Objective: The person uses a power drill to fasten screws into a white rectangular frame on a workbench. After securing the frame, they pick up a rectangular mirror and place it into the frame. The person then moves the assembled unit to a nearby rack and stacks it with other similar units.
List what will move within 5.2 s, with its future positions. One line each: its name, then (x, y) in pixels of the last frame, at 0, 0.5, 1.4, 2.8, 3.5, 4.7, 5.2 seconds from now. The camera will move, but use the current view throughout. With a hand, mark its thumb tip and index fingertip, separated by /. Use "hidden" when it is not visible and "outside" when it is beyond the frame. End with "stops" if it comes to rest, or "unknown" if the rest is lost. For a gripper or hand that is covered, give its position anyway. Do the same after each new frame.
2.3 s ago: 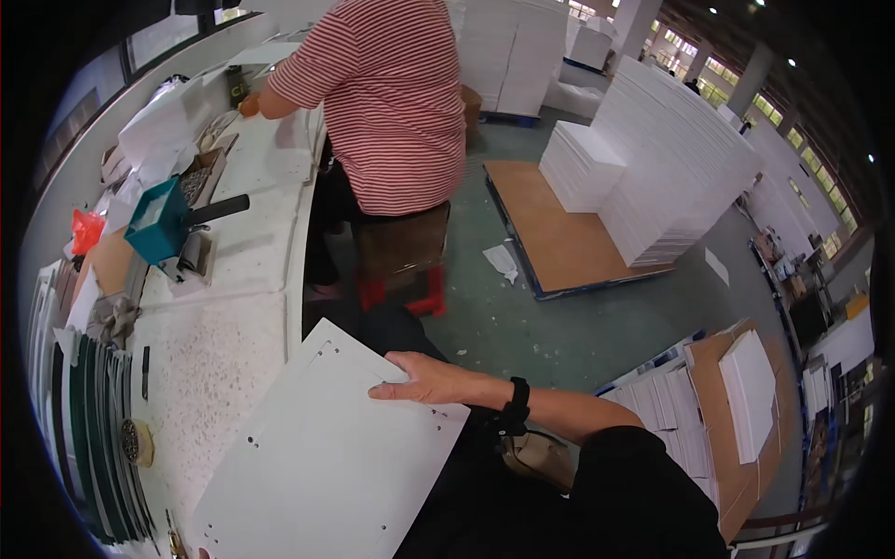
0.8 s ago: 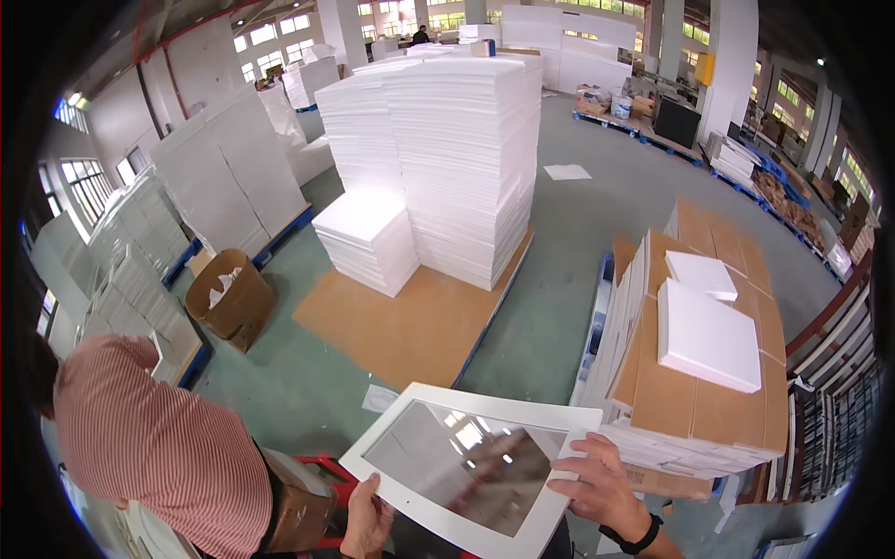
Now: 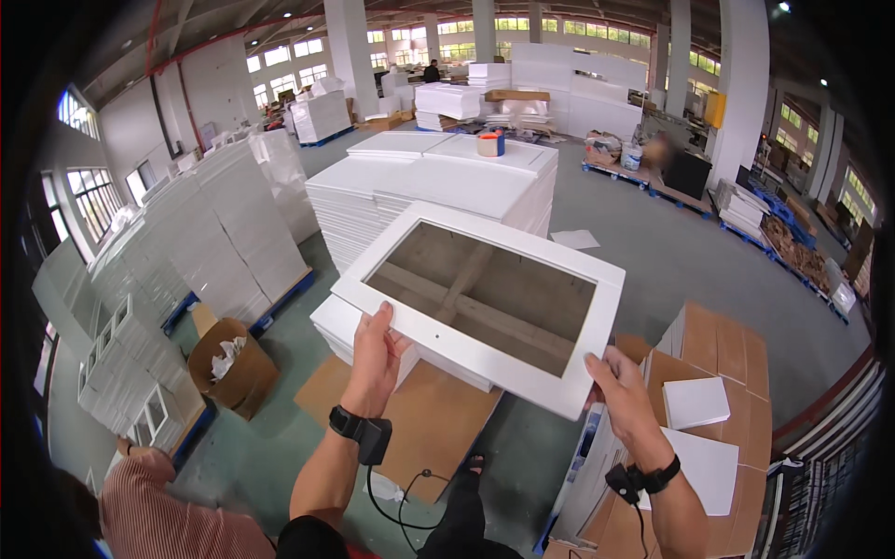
white framed mirror door: (480, 298) (449, 175) (464, 174) (472, 173) stops
white protective sheet: (695, 402) (695, 402) (695, 402) (695, 402) (696, 402) (630, 306) (494, 180)
left hand: (387, 304)/(397, 300) (381, 190)/(388, 195) (401, 186)/(400, 202) (483, 243)/(478, 226) (661, 396)/(653, 386) (577, 252)/(581, 247) (499, 209)/(503, 188)
right hand: (591, 355)/(585, 366) (503, 202)/(509, 220) (509, 201)/(518, 219) (561, 312)/(555, 326) (672, 449)/(663, 453) (709, 370)/(704, 372) (558, 211)/(550, 221)

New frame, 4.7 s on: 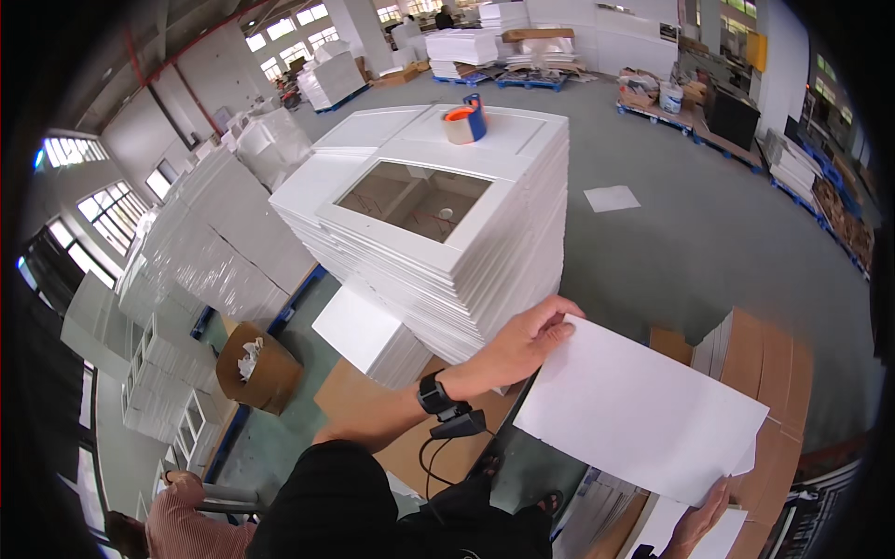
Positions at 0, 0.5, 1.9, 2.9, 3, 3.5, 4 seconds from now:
white protective sheet: (639, 409) (437, 215) (399, 189) (399, 189) (399, 189) (399, 189) hidden
left hand: (571, 330)/(580, 318) (440, 274)/(449, 231) (502, 385)/(518, 375) (587, 507)/(587, 511) (570, 513)/(570, 518) (454, 529)/(453, 527) outside
right hand: (723, 482)/(722, 468) (541, 269)/(532, 275) (614, 552)/(611, 549) outside (616, 558)/outside (557, 532)/(554, 533) (430, 518)/(435, 518)

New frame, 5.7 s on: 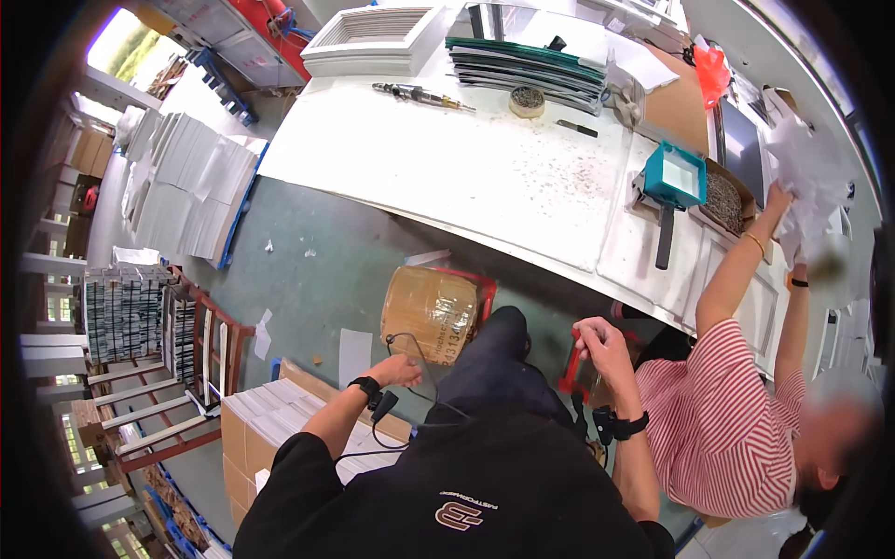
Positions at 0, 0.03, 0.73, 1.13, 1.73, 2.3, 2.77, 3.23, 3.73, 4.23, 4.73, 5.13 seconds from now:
empty white rectangular frame: (372, 31) (372, 31) (372, 31) (372, 31) (375, 24) (357, 69) (448, 177) (462, 153) stops
left hand: (420, 369)/(417, 381) (420, 369)/(418, 381) (387, 349)/(386, 351) (322, 254)/(325, 262) (368, 54)/(372, 43) (346, 121)/(357, 93) (445, 229)/(457, 207) (471, 92)/(471, 59) (473, 54)/(461, 36) (478, 55)/(467, 35) stops
right hand: (585, 328)/(577, 330) (583, 325)/(575, 327) (586, 233)/(577, 239) (533, 173)/(528, 183) (508, 145)/(503, 154) (564, 134)/(557, 141) (615, 154)/(606, 159) (578, 62)/(581, 61) (608, 70)/(614, 66) (617, 63)/(621, 73) stops

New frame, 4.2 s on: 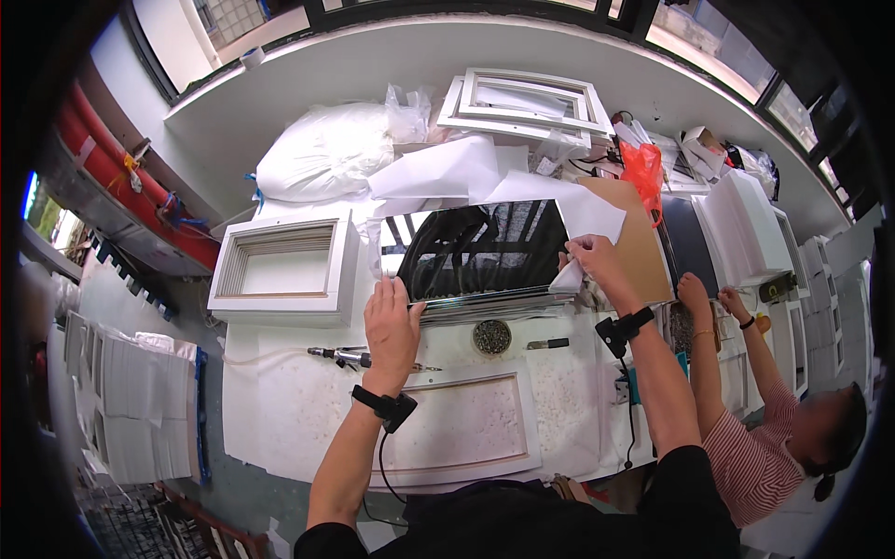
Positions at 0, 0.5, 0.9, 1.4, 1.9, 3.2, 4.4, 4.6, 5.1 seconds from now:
rectangular mirror pane: (475, 250) (473, 250) (475, 252) (490, 234) (491, 261) (474, 247) (466, 275) (472, 319) (481, 401)
left hand: (420, 306)/(397, 280) (424, 308)/(403, 280) (423, 308)/(403, 282) (427, 304)/(411, 277) (420, 316)/(407, 286) (361, 256)/(360, 247) (343, 274)/(347, 266) (354, 320)/(359, 311) (391, 401)/(390, 395)
right hand: (568, 245)/(570, 249) (571, 247)/(578, 250) (573, 246)/(577, 252) (587, 217)/(592, 233) (588, 273)/(591, 286) (577, 250)/(575, 246) (601, 236)/(585, 234) (603, 278)/(588, 273) (589, 356)/(578, 351)

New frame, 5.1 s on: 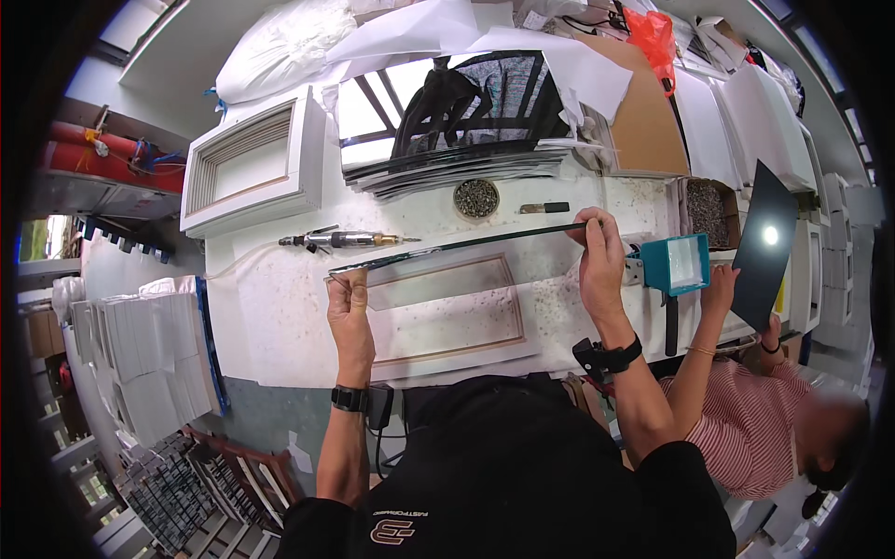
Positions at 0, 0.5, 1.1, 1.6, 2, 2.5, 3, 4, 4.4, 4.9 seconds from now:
rectangular mirror pane: (461, 273) (473, 295) (489, 287) (491, 304) (453, 308) (406, 313) (402, 318) (417, 335) stops
left hand: (361, 282)/(361, 274) (376, 308)/(372, 303) (501, 263)/(490, 252) (477, 271)/(463, 267) (453, 293)/(442, 287) (416, 297)/(409, 289) (411, 304)/(401, 297) (419, 337)/(427, 328) stops
right hand: (592, 219)/(579, 213) (591, 238)/(580, 226) (581, 241)/(570, 226) (575, 260)/(564, 267) (547, 276)/(531, 275) (499, 285)/(497, 274) (495, 280)/(486, 276) (516, 317)/(483, 296) stops

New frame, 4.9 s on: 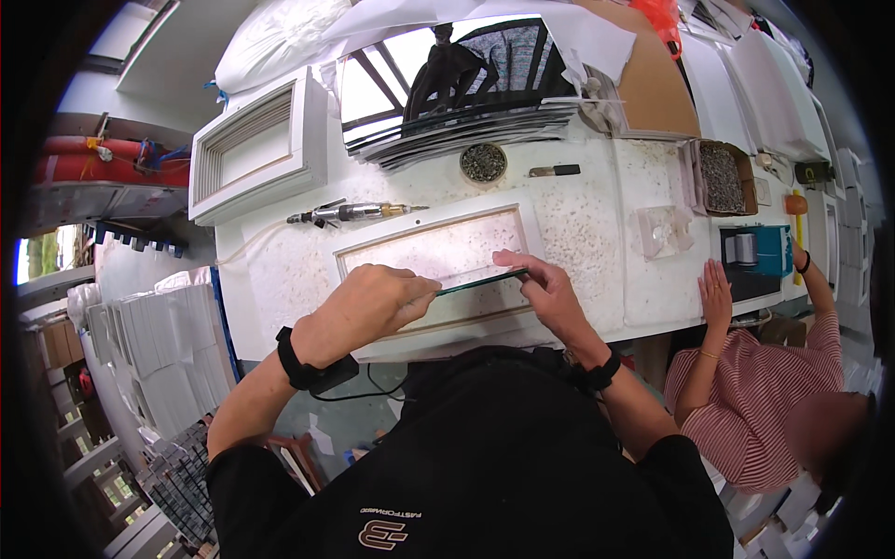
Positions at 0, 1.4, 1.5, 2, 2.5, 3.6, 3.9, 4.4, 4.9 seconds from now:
rectangular mirror pane: (427, 298) (383, 281) (391, 280) (408, 334) (366, 353) (263, 459) (251, 485) (261, 501) (269, 503)
left hand: (423, 302)/(436, 290) (338, 243)/(342, 247) (346, 247)/(350, 252) (361, 307)/(372, 314) (328, 334)/(338, 339) (257, 470)/(263, 467) (251, 493)/(255, 493) (265, 509)/(270, 511) (273, 509)/(275, 511)
right hand: (528, 282)/(499, 265) (479, 287)/(480, 283) (483, 283)/(483, 283) (486, 288)/(478, 294) (408, 308)/(415, 315) (237, 416)/(241, 413) (222, 427)/(224, 421) (226, 455)/(232, 449) (229, 444)/(234, 440)

